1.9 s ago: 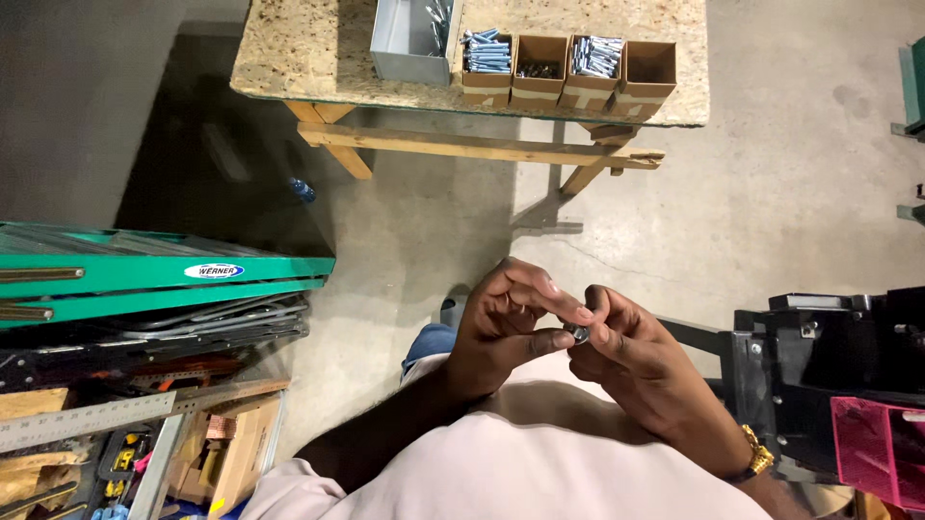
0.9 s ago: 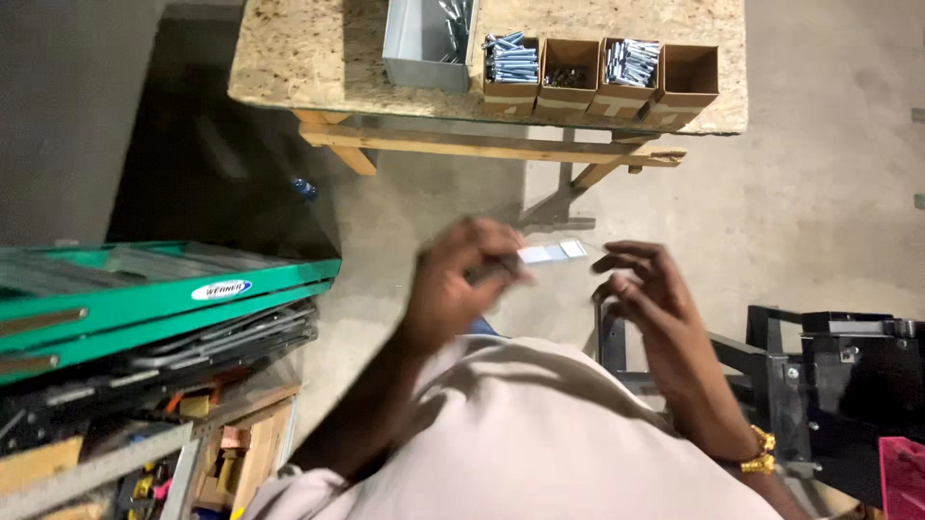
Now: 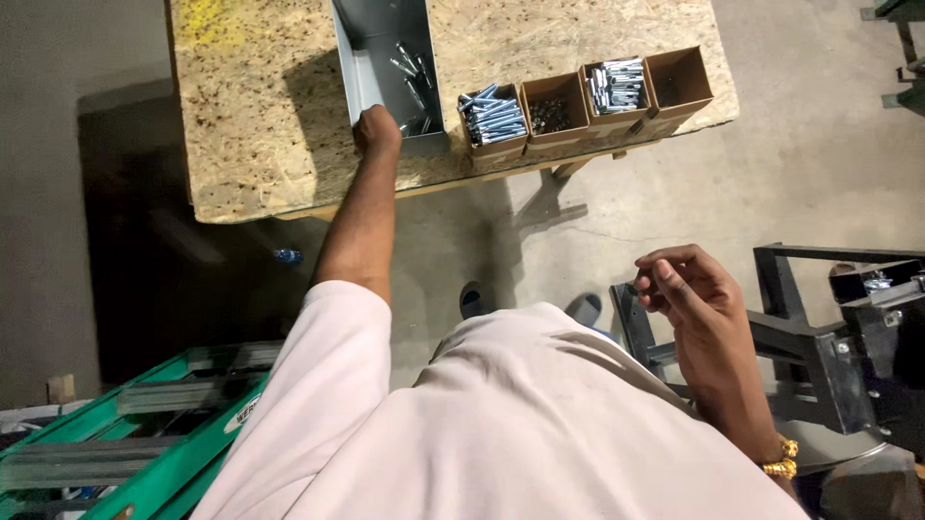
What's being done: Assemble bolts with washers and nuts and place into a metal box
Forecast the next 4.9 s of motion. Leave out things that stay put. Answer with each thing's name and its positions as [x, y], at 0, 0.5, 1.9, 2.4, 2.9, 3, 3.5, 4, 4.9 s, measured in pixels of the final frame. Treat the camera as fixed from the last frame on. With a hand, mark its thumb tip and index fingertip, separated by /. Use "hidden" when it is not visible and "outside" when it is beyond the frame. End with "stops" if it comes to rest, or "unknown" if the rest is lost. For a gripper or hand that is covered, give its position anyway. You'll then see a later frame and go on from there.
long threaded steel bolt: hidden hidden [560, 207] [653, 195] [662, 206] [665, 203] [669, 209] [648, 217] [560, 201]
shiny metal sleeve: hidden hidden hidden [687, 156] [717, 176] [708, 173] [708, 206] [670, 216] [561, 198]
left hand: [374, 108]/[386, 121] [480, 117]/[475, 113] [558, 229]/[550, 223] [639, 214]/[631, 206] [650, 214]/[644, 205] [650, 214]/[646, 204] [652, 217]/[647, 208] [653, 213]/[658, 201] [546, 208]/[558, 200]
right hand: [658, 265]/[644, 269] [713, 227]/[698, 234] [631, 75]/[629, 61] [702, 142]/[701, 122] [717, 161]/[716, 116] [719, 170]/[716, 137] [711, 204]/[712, 198] [664, 233]/[673, 217] [662, 100]/[658, 98]

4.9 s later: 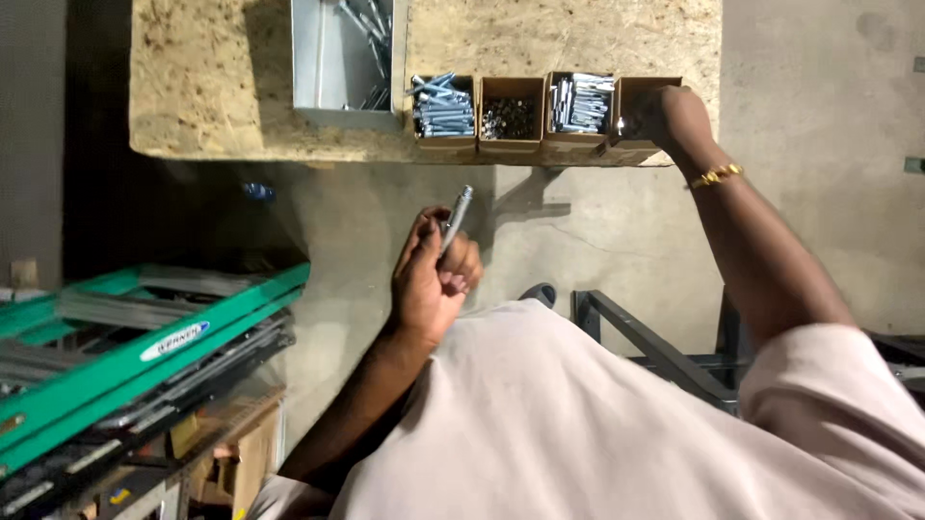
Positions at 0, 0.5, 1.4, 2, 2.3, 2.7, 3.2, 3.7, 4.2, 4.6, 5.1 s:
long threaded steel bolt: [454, 222] [416, 254] [503, 234] [504, 236] [509, 231] [521, 232] [527, 235] [517, 244] [427, 250] [397, 271] [420, 265]
shiny metal sleeve: [455, 220] [417, 251] [506, 231] [508, 233] [514, 226] [524, 230] hidden hidden hidden hidden hidden
flat steel washer: hidden hidden [537, 205] [536, 217] [532, 215] [538, 224] [527, 237] [518, 244] [428, 251] [397, 271] [420, 266]
left hand: [436, 228]/[453, 221] [395, 257]/[414, 252] [471, 236]/[490, 229] [466, 227]/[493, 226] [477, 215]/[498, 221] [503, 219]/[514, 213] [514, 220]/[515, 252] [512, 229]/[513, 248] [419, 242]/[406, 274] [385, 266]/[378, 299] [412, 260]/[404, 290]
right hand: [646, 117]/[644, 114] [637, 103]/[635, 111] [535, 217]/[548, 202] [535, 241]/[546, 213] [512, 245]/[537, 202] [529, 232]/[540, 219] [520, 248]/[517, 244] [500, 274]/[529, 245] [534, 100]/[538, 112] [525, 94]/[525, 103] [501, 110]/[518, 115]

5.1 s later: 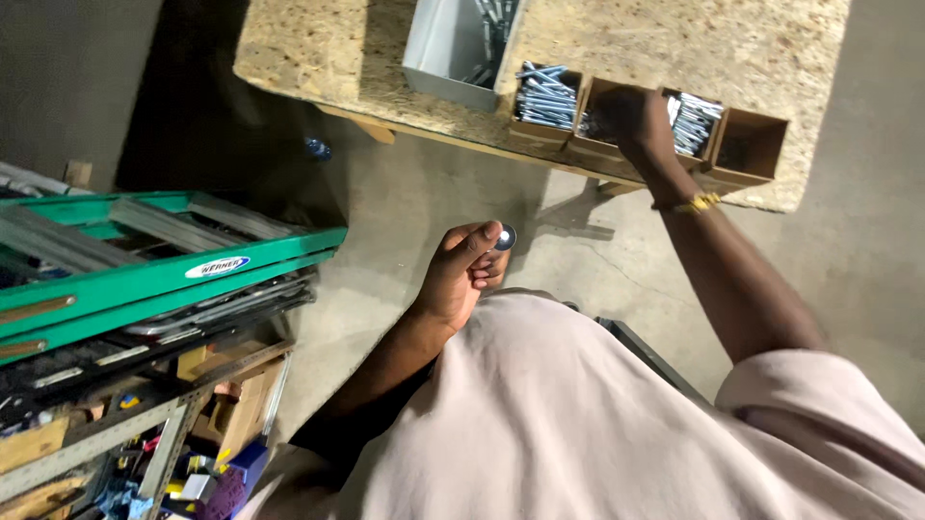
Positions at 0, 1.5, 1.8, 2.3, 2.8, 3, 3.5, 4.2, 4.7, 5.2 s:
long threaded steel bolt: [503, 235] [624, 369] [555, 418] [478, 475] outside [455, 516] [470, 506] [461, 513] [456, 512] [453, 513]
shiny metal sleeve: hidden [627, 370] [560, 420] [482, 477] outside outside [476, 509] [467, 515] [462, 515] [458, 515]
flat steel washer: [503, 237] [642, 376] [577, 427] [495, 487] outside outside outside outside outside outside
small steel hex nut: hidden [663, 393] [586, 442] [503, 494] outside outside outside outside outside outside
left hand: [499, 228]/[479, 257] [624, 346]/[594, 379] [555, 404]/[526, 423] [475, 461]/[438, 477] outside outside/[430, 517] outside outside/[428, 506] outside/[421, 509] outside/[411, 509]
right hand: [593, 115]/[608, 124] [654, 403]/[664, 389] [579, 443]/[585, 432] [498, 503]/[498, 490] outside/[513, 517] outside outside/[512, 508] outside outside outside

